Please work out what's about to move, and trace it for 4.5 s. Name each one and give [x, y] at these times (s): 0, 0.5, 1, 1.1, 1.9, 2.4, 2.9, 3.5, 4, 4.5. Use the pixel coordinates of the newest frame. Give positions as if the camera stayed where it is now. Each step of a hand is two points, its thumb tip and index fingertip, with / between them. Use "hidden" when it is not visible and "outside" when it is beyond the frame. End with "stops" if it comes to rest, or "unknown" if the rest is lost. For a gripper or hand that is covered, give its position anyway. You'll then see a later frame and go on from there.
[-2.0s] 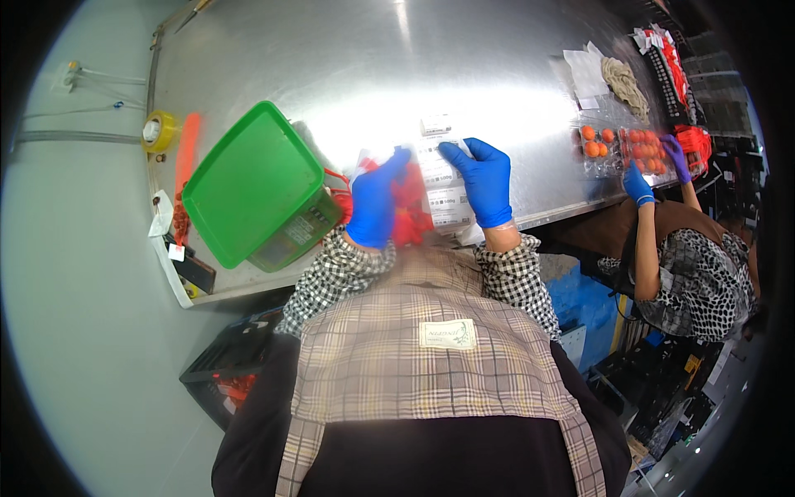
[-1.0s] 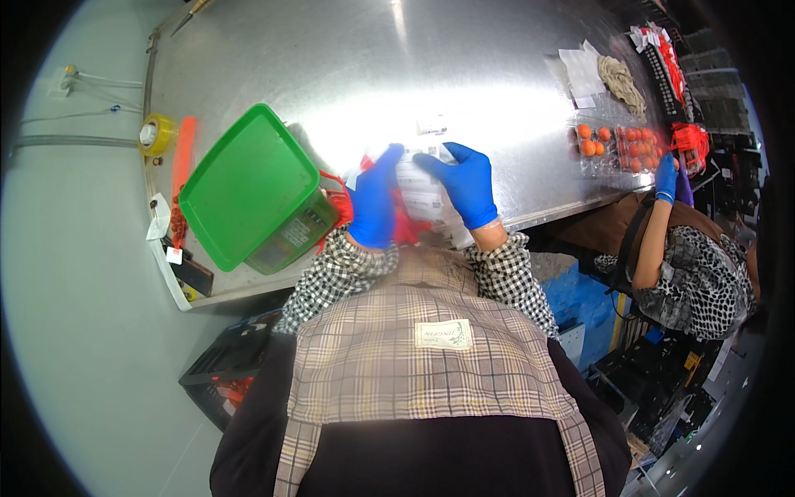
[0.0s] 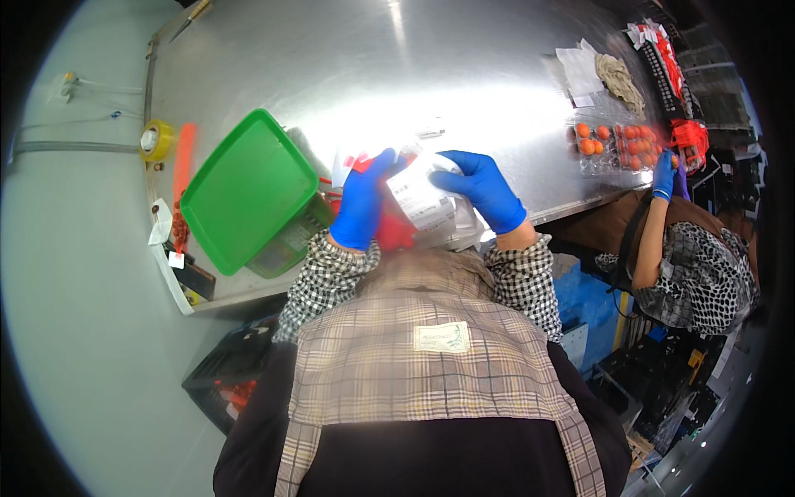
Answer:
strip of white barcode labels: [419, 193] [413, 187] [425, 184] [409, 177] [423, 168] [420, 175] [420, 180] [415, 178] [419, 174] [432, 191]
bunch of red mesh bags: [390, 217] [389, 216] [394, 213] [391, 225] [393, 197] [393, 202] [395, 207] [390, 206] [398, 209] [391, 195]
left hand: [391, 166]/[402, 149] [381, 173]/[389, 156] [387, 173]/[390, 162] [380, 169]/[378, 169] [381, 148]/[387, 147] [390, 157]/[399, 155] [384, 160]/[395, 163] [370, 159]/[378, 148] [385, 157]/[392, 149] [374, 149]/[375, 148]
right hand: [435, 174]/[427, 161] [422, 158]/[419, 147] [426, 161]/[428, 147] [414, 167]/[421, 147] [435, 154]/[429, 149] [427, 153]/[425, 150] [422, 160]/[423, 154] [423, 163]/[425, 158] [426, 154]/[426, 151] [442, 172]/[439, 163]

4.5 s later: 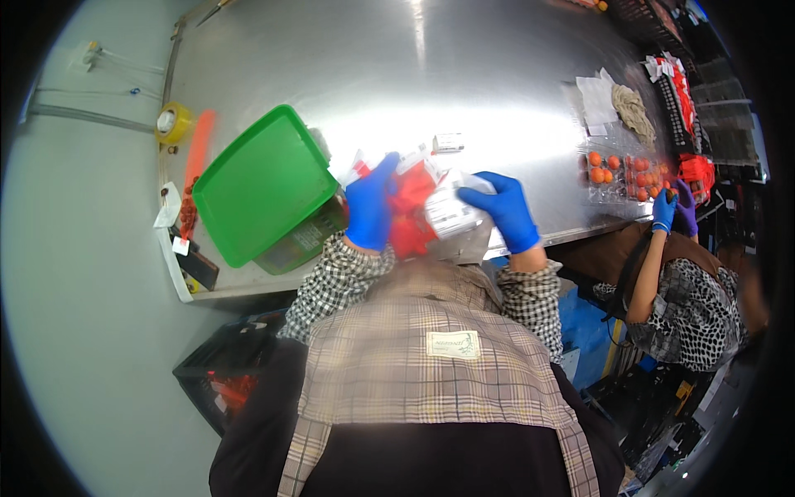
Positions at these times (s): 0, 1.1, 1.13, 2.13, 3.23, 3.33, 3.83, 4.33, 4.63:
strip of white barcode labels: [450, 209] [439, 198] [437, 198] [428, 190] [430, 192] [432, 190] [435, 189] [451, 185] [469, 185]
bunch of red mesh bags: [410, 209] [407, 221] [407, 221] [418, 230] [415, 231] [417, 231] [418, 231] [413, 208] [425, 206]
left hand: [398, 161]/[399, 161] [398, 163]/[411, 161] [398, 162]/[413, 159] [413, 170]/[414, 162] [408, 172]/[416, 167] [412, 175]/[417, 164] [411, 189]/[419, 174] [394, 164]/[395, 148] [415, 184]/[420, 162]
right hand: [461, 192]/[458, 182] [449, 178]/[440, 161] [449, 180]/[439, 161] [430, 183]/[437, 164] [435, 166]/[436, 172] [437, 166]/[438, 172] [439, 162]/[444, 173] [466, 185]/[459, 169] [484, 160]/[486, 149]

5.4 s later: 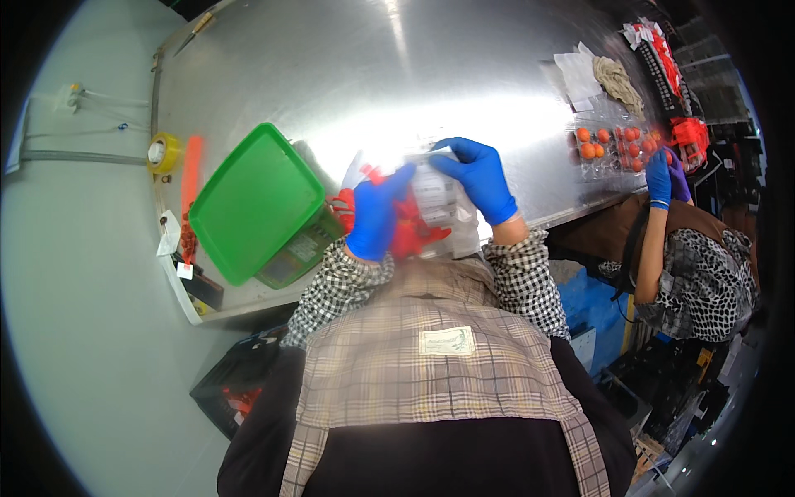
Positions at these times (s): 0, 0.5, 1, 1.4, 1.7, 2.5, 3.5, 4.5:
strip of white barcode labels: [434, 193] [422, 196] [433, 192] [424, 191] [424, 188] [425, 189] [410, 193] [428, 185]
left hand: [405, 175]/[408, 168] [395, 180]/[401, 168] [392, 176]/[400, 169] [396, 183]/[405, 162] [397, 181]/[405, 166] [397, 193]/[399, 162] [378, 171]/[404, 160] [392, 171]/[393, 152]
right hand: [435, 165]/[432, 151] [419, 169]/[419, 168] [436, 162]/[432, 155] [426, 162]/[428, 169] [429, 161]/[429, 166] [428, 160]/[430, 166] [422, 168]/[418, 150] [443, 169]/[438, 162]

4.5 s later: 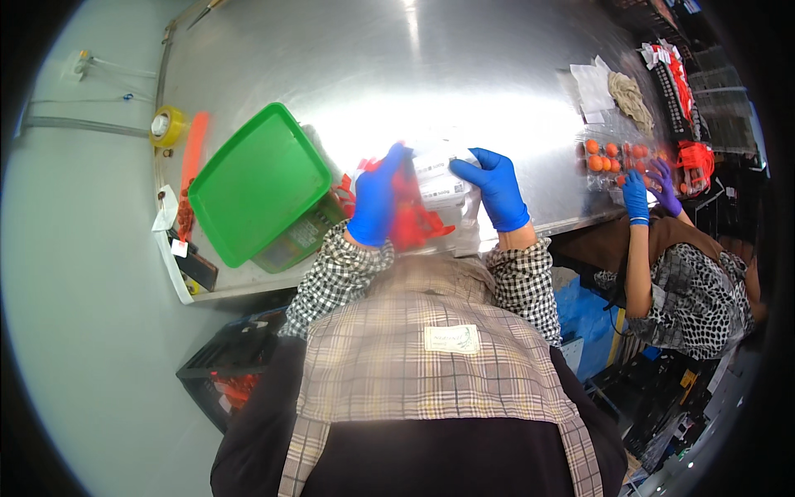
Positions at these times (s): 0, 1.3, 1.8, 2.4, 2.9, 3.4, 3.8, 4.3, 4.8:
strip of white barcode labels: [437, 179] [433, 188] [438, 183] [436, 182] [455, 185] [436, 181] [434, 159] [680, 289] [618, 375]
bunch of red mesh bags: [409, 211] [410, 222] [415, 218] [411, 218] [407, 201] [415, 217] [419, 213] [394, 202] [416, 201]
left hand: [403, 162]/[404, 144] [414, 164]/[416, 156] [407, 159]/[413, 167] [407, 171]/[412, 169] [381, 155]/[385, 143] [416, 177]/[418, 157] [421, 168]/[417, 153] [385, 141]/[394, 131] [408, 141]/[411, 150]
right hand: [454, 165]/[449, 157] [444, 162]/[447, 144] [444, 158]/[443, 154] [439, 154]/[443, 151] [462, 179]/[456, 167] [445, 165]/[444, 148] [435, 164]/[441, 147] [731, 282]/[732, 254] [635, 289]/[632, 277]

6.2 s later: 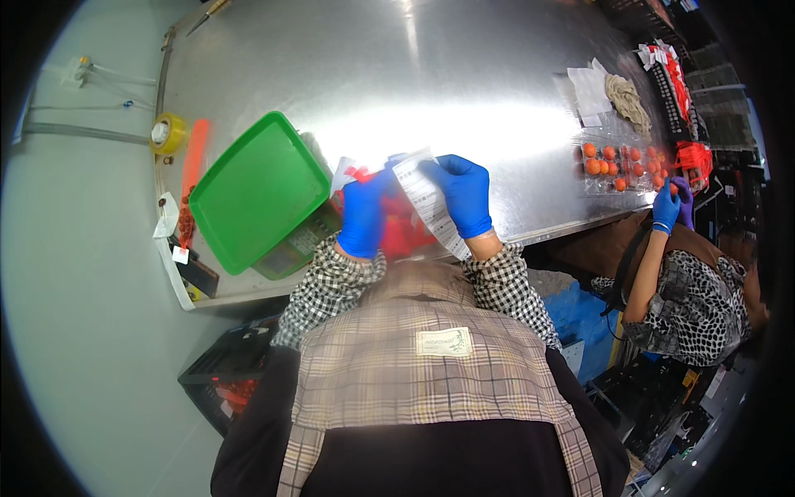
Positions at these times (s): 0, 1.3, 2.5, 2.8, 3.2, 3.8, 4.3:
left hand: [390, 172]/[403, 167] [383, 178]/[389, 163] [391, 168]/[392, 169] [387, 162]/[389, 162] [387, 176]/[393, 164] [392, 199]/[395, 168] [399, 194]/[404, 168]
right hand: [422, 166]/[424, 168] [415, 171]/[409, 148] [434, 162]/[432, 148] [422, 174]/[420, 162] [422, 164]/[415, 156] [419, 166]/[414, 158] [419, 165]/[422, 166]

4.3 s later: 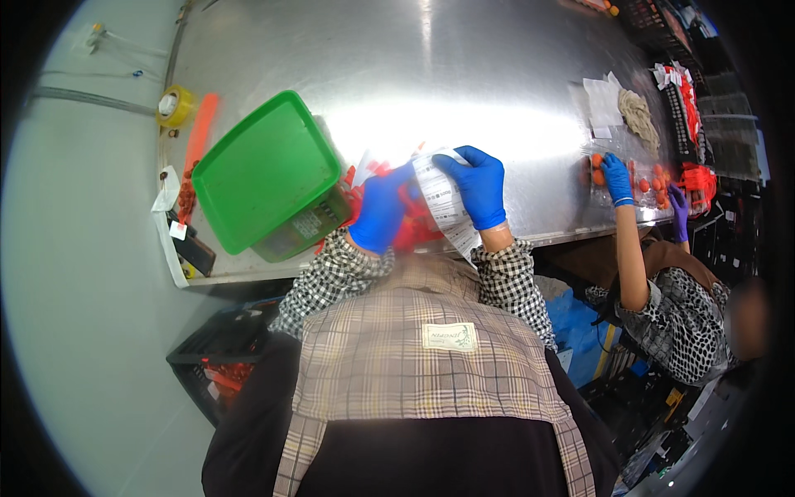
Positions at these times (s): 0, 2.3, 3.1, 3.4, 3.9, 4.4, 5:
strip of white barcode labels: [441, 196] [436, 191] [446, 198] [440, 196] [426, 186] [433, 190] [431, 196]
left hand: [415, 184]/[423, 158] [407, 159]/[410, 147] [408, 147]/[408, 136] [396, 145]/[405, 142] [398, 158]/[403, 149] [403, 161]/[408, 162] [396, 172]/[403, 158]
right hand: [438, 157]/[440, 159] [439, 162]/[449, 143] [432, 172]/[431, 163] [446, 168]/[440, 159] [435, 164]/[432, 153] [443, 159]/[438, 158] [437, 164]/[435, 157]

